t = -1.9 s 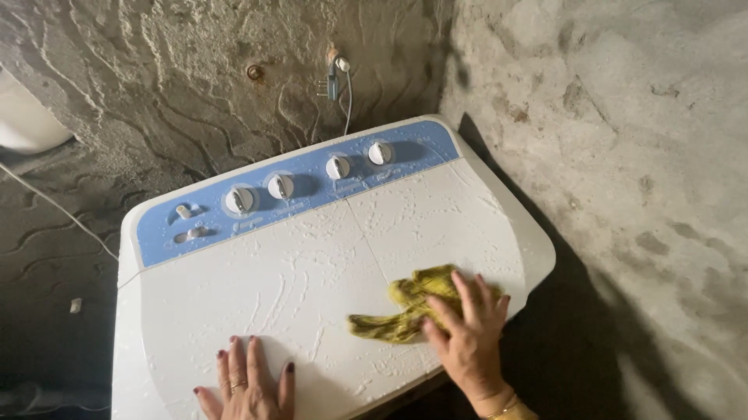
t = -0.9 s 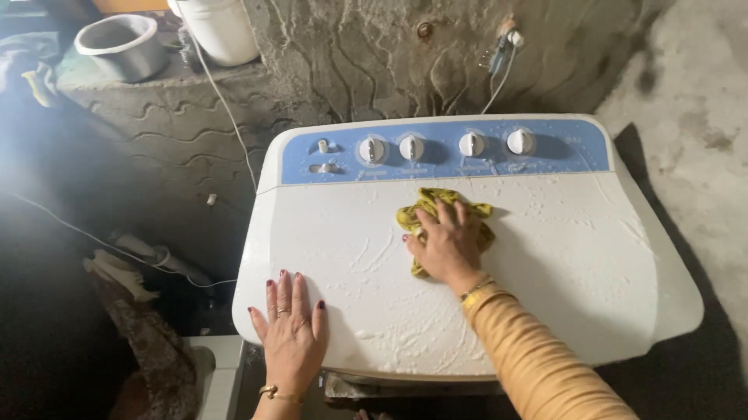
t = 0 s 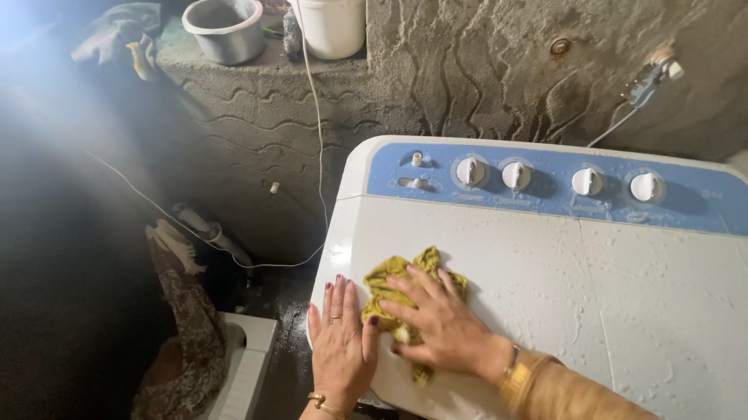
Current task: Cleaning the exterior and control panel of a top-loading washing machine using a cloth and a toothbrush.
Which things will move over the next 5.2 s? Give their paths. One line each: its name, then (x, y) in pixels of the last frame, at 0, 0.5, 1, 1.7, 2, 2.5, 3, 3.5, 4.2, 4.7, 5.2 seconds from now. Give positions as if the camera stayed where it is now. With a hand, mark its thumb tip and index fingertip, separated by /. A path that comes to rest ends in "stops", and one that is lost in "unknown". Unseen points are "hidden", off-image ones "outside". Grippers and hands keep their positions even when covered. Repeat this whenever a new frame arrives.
yellow cloth: (409, 297) (398, 241) (437, 359) (457, 361) (334, 322) (341, 281) (336, 226) (339, 284) (353, 212) (360, 192) (342, 276)
left hand: (370, 317)/(347, 283) (357, 319)/(341, 283) (289, 352)/(309, 324) (288, 417)/(307, 386) (287, 387)/(305, 361) (256, 368)/(279, 352) (278, 340)/(300, 322) (335, 288)/(320, 259) (355, 240)/(341, 206) (368, 195)/(352, 174) (342, 310)/(337, 269)
right hand: (396, 352)/(383, 303) (373, 276)/(375, 237) outside/(418, 404) (467, 416)/(464, 404) (335, 369)/(331, 350) (326, 331)/(334, 307) (320, 260)/(327, 238) (346, 284)/(341, 253) (373, 261)/(378, 227) stops

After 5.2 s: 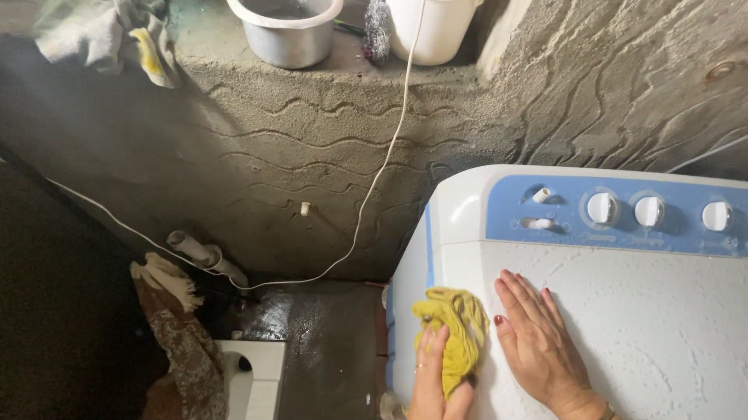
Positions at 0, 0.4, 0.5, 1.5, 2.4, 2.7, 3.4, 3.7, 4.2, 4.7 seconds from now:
yellow cloth: (453, 333) (443, 221) (443, 233) (444, 346) (452, 298) (442, 231) (446, 248) (451, 340) (441, 273) (455, 316)
left hand: (464, 377)/(446, 324) (454, 253)/(432, 218) (452, 269)/(433, 231) (466, 385)/(439, 331) (475, 329)/(449, 283) (468, 264)/(445, 224) (471, 283)/(448, 241) (475, 388)/(448, 332) (465, 307)/(439, 267) (488, 356)/(460, 307)
right hand: (502, 321)/(502, 280) (498, 320)/(499, 281) (498, 319)/(499, 280) (499, 319)/(500, 281) (501, 320)/(501, 281) (499, 319)/(500, 283) (500, 317)/(499, 282) (499, 314)/(499, 280) (499, 310)/(497, 278) (514, 300)/(503, 283)

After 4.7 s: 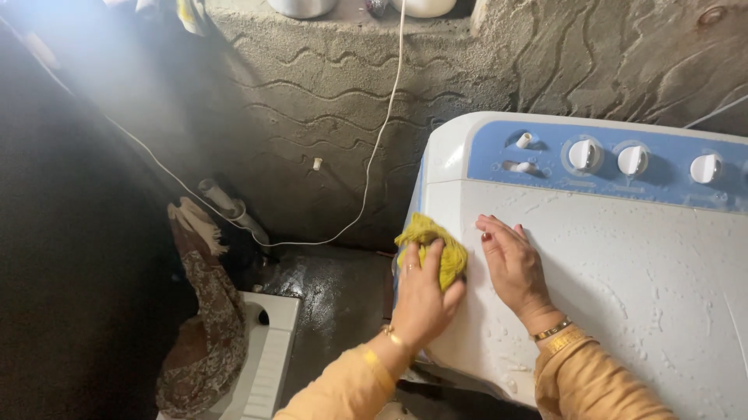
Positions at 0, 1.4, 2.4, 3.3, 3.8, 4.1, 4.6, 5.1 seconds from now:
yellow cloth: (432, 249) (603, 282) (479, 237) (504, 338) (549, 339) (530, 370) (566, 316) (667, 342)
left hand: (459, 285)/(437, 241) (472, 289)/(466, 254) (457, 276)/(450, 239) (452, 275)/(448, 243) (458, 312)/(459, 274) (450, 313)/(453, 274) (456, 316)/(452, 271) (477, 319)/(450, 269)
right hand: (487, 236)/(480, 223) (625, 265)/(624, 240) (462, 223)/(468, 199) (499, 324)/(492, 296) (500, 323)/(524, 298) (496, 369)/(510, 341) (536, 297)/(553, 274) (642, 326)/(657, 296)

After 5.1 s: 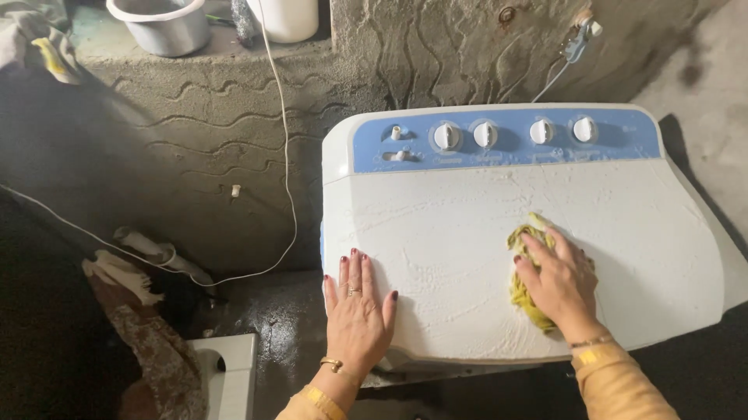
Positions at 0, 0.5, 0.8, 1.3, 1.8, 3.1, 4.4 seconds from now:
yellow cloth: (538, 271) (447, 294) (499, 217) (462, 280) (400, 229) (401, 235) (401, 235)
green and black toothbrush: (220, 21) (220, 21) (220, 21) (220, 21) (220, 21) hidden (228, 50)
small metal pot: (161, 22) (161, 22) (161, 22) (161, 22) (161, 22) (161, 22) (149, 34)
left hand: (390, 293)/(360, 257) (400, 282)/(371, 251) (403, 280)/(371, 249) (398, 277)/(368, 247) (398, 275)/(365, 244) (284, 190)/(273, 175) (138, 48)/(148, 68)
right hand: (518, 263)/(524, 237) (437, 309)/(422, 285) (477, 213)/(476, 190) (452, 301)/(432, 276) (379, 240)/(366, 217) (322, 173)/(329, 170) (249, 62)/(250, 59)

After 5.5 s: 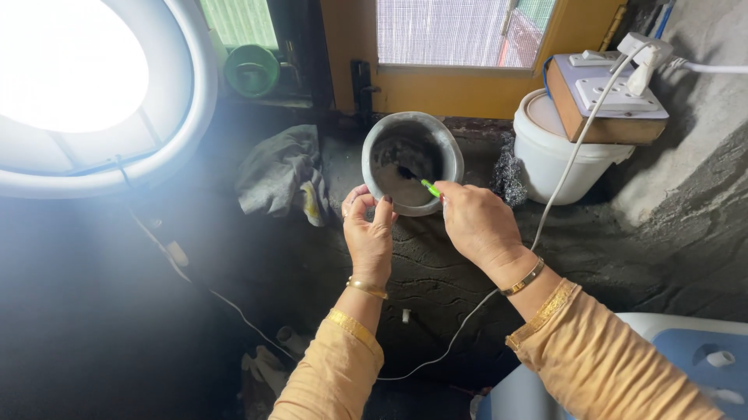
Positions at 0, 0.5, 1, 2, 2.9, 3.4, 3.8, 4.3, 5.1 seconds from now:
green and black toothbrush: (428, 187) (461, 202) (736, 354) outside outside outside outside outside outside
small metal pot: (411, 162) (396, 152) stops
left hand: (387, 197)/(388, 205) (379, 196)/(377, 193) (593, 389)/(585, 366) outside outside outside outside outside outside
right hand: (442, 196)/(436, 185) (486, 217)/(466, 208) outside/(707, 348) outside outside outside outside outside outside

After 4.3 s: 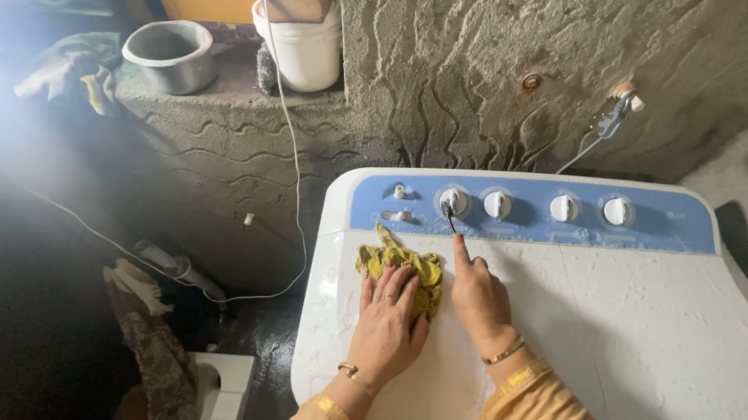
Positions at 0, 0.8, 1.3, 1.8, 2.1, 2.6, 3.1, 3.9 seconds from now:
yellow cloth: (400, 272) (402, 265) (407, 259) stops
green and black toothbrush: (451, 224) (449, 208) (450, 220) (451, 216) (472, 224) (478, 219) (470, 214) (467, 221)
left hand: (420, 318)/(412, 276) (425, 312)/(419, 273) (435, 299)/(426, 261) stops
right hand: (465, 271)/(458, 231) (466, 259)/(458, 222) (466, 271)/(459, 231) (468, 269)/(460, 228) (488, 255)/(489, 238) (482, 259)/(485, 233) (474, 254)/(476, 228) (476, 268)/(474, 237)

